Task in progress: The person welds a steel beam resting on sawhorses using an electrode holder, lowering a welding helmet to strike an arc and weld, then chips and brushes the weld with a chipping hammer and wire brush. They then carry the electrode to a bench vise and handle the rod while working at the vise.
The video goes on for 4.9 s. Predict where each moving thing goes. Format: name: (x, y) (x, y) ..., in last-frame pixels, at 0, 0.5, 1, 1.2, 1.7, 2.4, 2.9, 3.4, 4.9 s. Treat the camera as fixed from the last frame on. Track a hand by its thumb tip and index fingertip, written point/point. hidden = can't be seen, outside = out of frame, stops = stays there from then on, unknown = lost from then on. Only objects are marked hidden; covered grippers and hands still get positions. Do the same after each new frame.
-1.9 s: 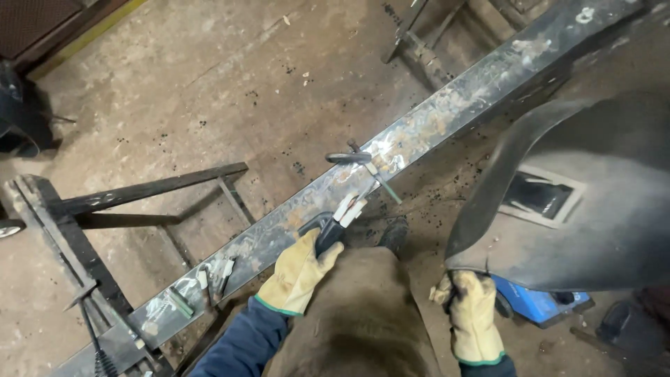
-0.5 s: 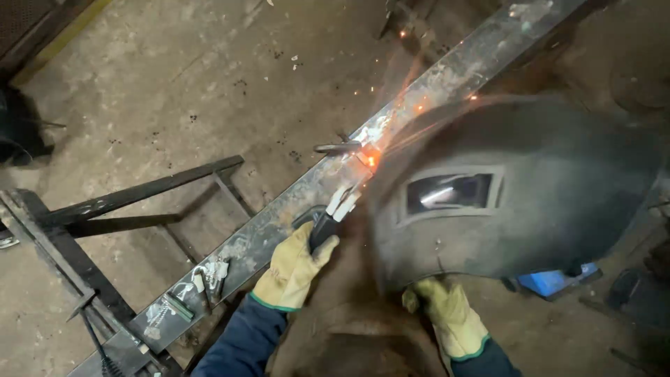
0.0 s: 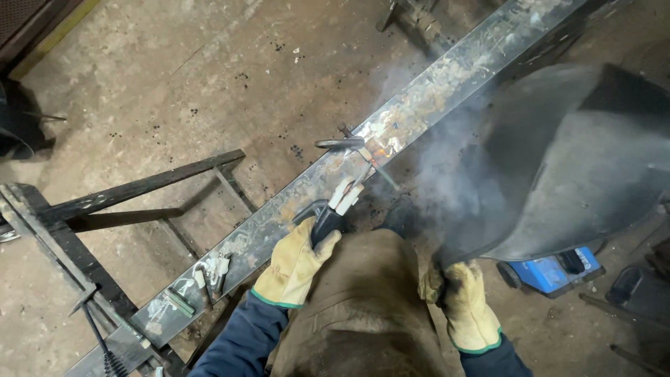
handheld welding shield: (560, 168) (451, 191) (434, 191) (434, 190) (428, 192) (472, 178) (582, 44) (565, 5) (566, 15)
electrode holder: (332, 215) hidden hidden hidden hidden hidden (231, 194) (233, 204) (257, 206)
left hand: (334, 236)/(325, 223) (336, 232)/(316, 216) (334, 235)/(317, 219) (320, 261)/(305, 246) (312, 271)/(299, 254) (327, 237)/(315, 219) (246, 212)/(231, 224) (244, 214)/(237, 240) (335, 147)/(335, 137)
right hand: (459, 270)/(441, 266) (411, 282)/(406, 273) (404, 277)/(399, 277) (402, 275)/(401, 282) (403, 276)/(402, 283) (415, 279)/(422, 282) (503, 121)/(498, 127) (513, 108)/(499, 113) (424, 158)/(417, 141)

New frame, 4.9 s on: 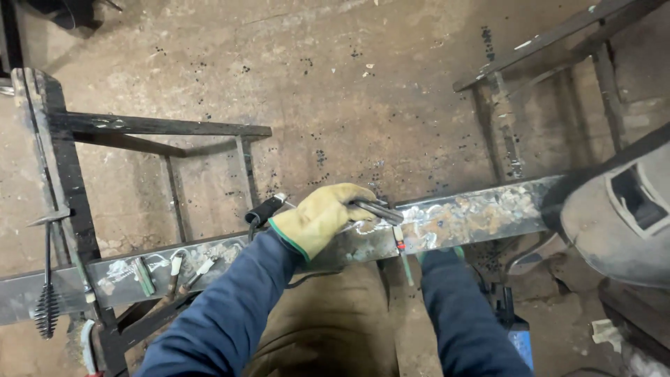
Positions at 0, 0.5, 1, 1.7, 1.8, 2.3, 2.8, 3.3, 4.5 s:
black C-clamp: (379, 212) (360, 228) (353, 223) (350, 215) stops
metal rod with white band and green threaded end: (400, 244) (401, 257) (429, 287) (376, 353) (354, 366) outside outside outside (156, 241)
chipping hammer with spring handle: (47, 272) (47, 272) (47, 272) (47, 272) (47, 272) (47, 272) (18, 272) (5, 281) (225, 253)
left hand: (371, 219)/(374, 204) (346, 239)/(358, 224) (344, 249)/(349, 209) (348, 333)/(356, 283) (315, 358)/(310, 324) outside outside outside (183, 268)/(178, 266)
right hand: (439, 248)/(440, 229) (406, 290)/(406, 283) (444, 330)/(429, 338) (437, 371)/(422, 358) (427, 366)/(421, 357) (204, 357)/(221, 345) outside/(35, 317) outside (218, 313)/(225, 286)

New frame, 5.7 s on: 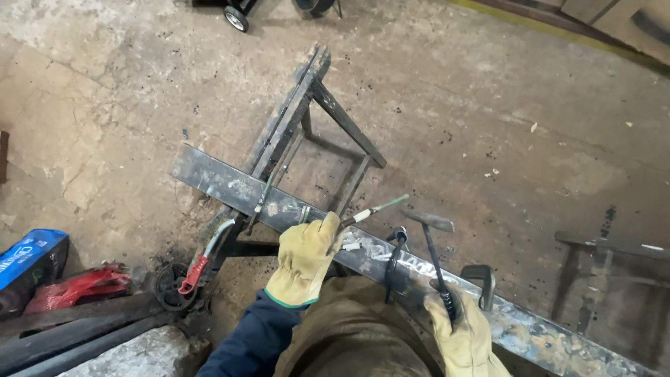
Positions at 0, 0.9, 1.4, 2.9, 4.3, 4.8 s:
metal rod with white band and green threaded end: (362, 216) (326, 226) (201, 248) (172, 303) outside outside
chipping hammer with spring handle: (434, 262) (399, 256) (279, 193) (219, 185) (219, 185) hidden
left hand: (342, 233)/(334, 229) (304, 243)/(299, 227) (195, 273)/(189, 265) (146, 345)/(177, 338) outside outside
right hand: (429, 302)/(441, 287) (399, 295)/(412, 277) (288, 220)/(294, 208) (195, 311)/(201, 300) outside outside

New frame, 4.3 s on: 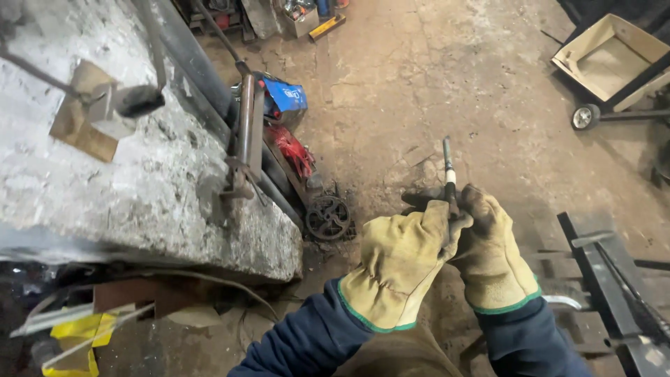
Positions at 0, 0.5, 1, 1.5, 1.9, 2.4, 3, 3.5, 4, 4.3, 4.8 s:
metal rod with white band and green threaded end: (450, 176) (452, 51) outside outside outside outside outside outside stops
left hand: (461, 240)/(449, 216) (453, 65)/(453, 44) outside outside outside outside outside outside outside outside outside
right hand: (491, 201)/(456, 209) (482, 27)/(433, 54) outside outside outside outside outside outside outside outside outside

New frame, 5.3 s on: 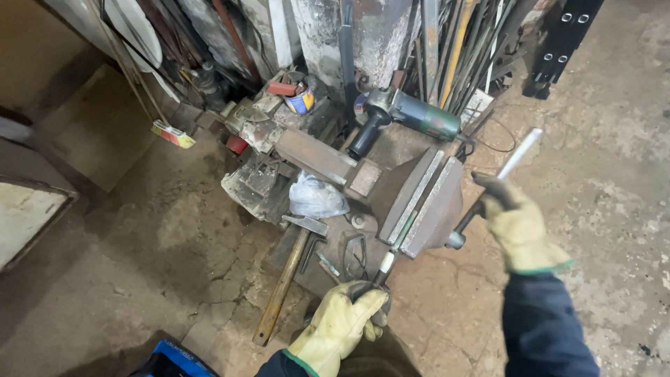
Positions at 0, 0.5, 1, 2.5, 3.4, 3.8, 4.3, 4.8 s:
wooden-handled hammer: (286, 276) (286, 276) (290, 258) outside (395, 366) (379, 354) (390, 362) (393, 366)
steel vise handle: (496, 184) (435, 256) (432, 264) (369, 354) stops
left hand: (382, 292)/(384, 305) (374, 296)/(382, 309) (293, 307)/(276, 293) (297, 293)/(282, 260) (301, 279)/(280, 240) stops
right hand: (486, 202)/(476, 186) (413, 260)/(417, 265) (409, 278)/(402, 294) (408, 376)/(408, 375) (378, 370)/(368, 355) (368, 364)/(358, 352) (383, 362)/(369, 351) (388, 364)/(377, 353)

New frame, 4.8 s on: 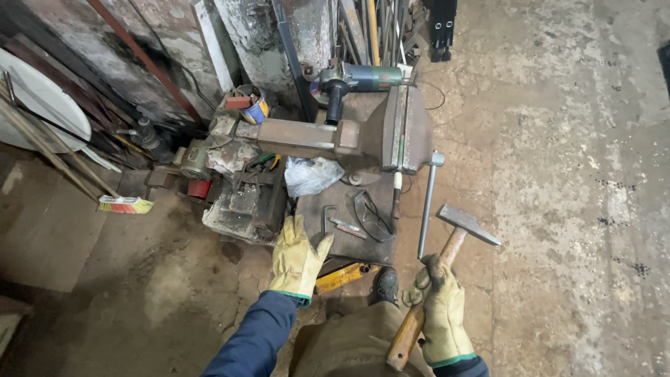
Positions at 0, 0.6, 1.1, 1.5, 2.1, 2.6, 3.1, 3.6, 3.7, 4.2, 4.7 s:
metal rod with white band and green threaded end: (398, 181) (398, 181) (398, 181) (398, 181) (398, 181) (398, 181) (396, 189) (409, 203) (411, 208) (396, 246) (395, 259)
wooden-handled hammer: (437, 274) (420, 279) (424, 278) (393, 282) (313, 235) (313, 246) stops
steel vise handle: (427, 207) (427, 207) (427, 207) (427, 207) (427, 207) (434, 164) (446, 101) (437, 153) (436, 162) stops
left hand: (329, 238)/(297, 215) (331, 240)/(297, 217) (331, 239)/(297, 214) (369, 339)/(357, 291) (326, 273)/(323, 285) (402, 224)/(391, 221) (413, 213)/(401, 221) (425, 232)/(426, 246) (430, 242)/(432, 256) (345, 294)/(427, 311) (356, 319)/(424, 348)
right hand: (435, 259)/(422, 260) (423, 259)/(408, 262) (427, 262)/(412, 263) (400, 296)/(396, 283) (422, 253)/(428, 248) (408, 205)/(427, 189) (470, 69)/(447, 79) (442, 156)/(420, 172) (431, 157)/(411, 170) (388, 210)/(387, 229) (386, 214)/(381, 236)

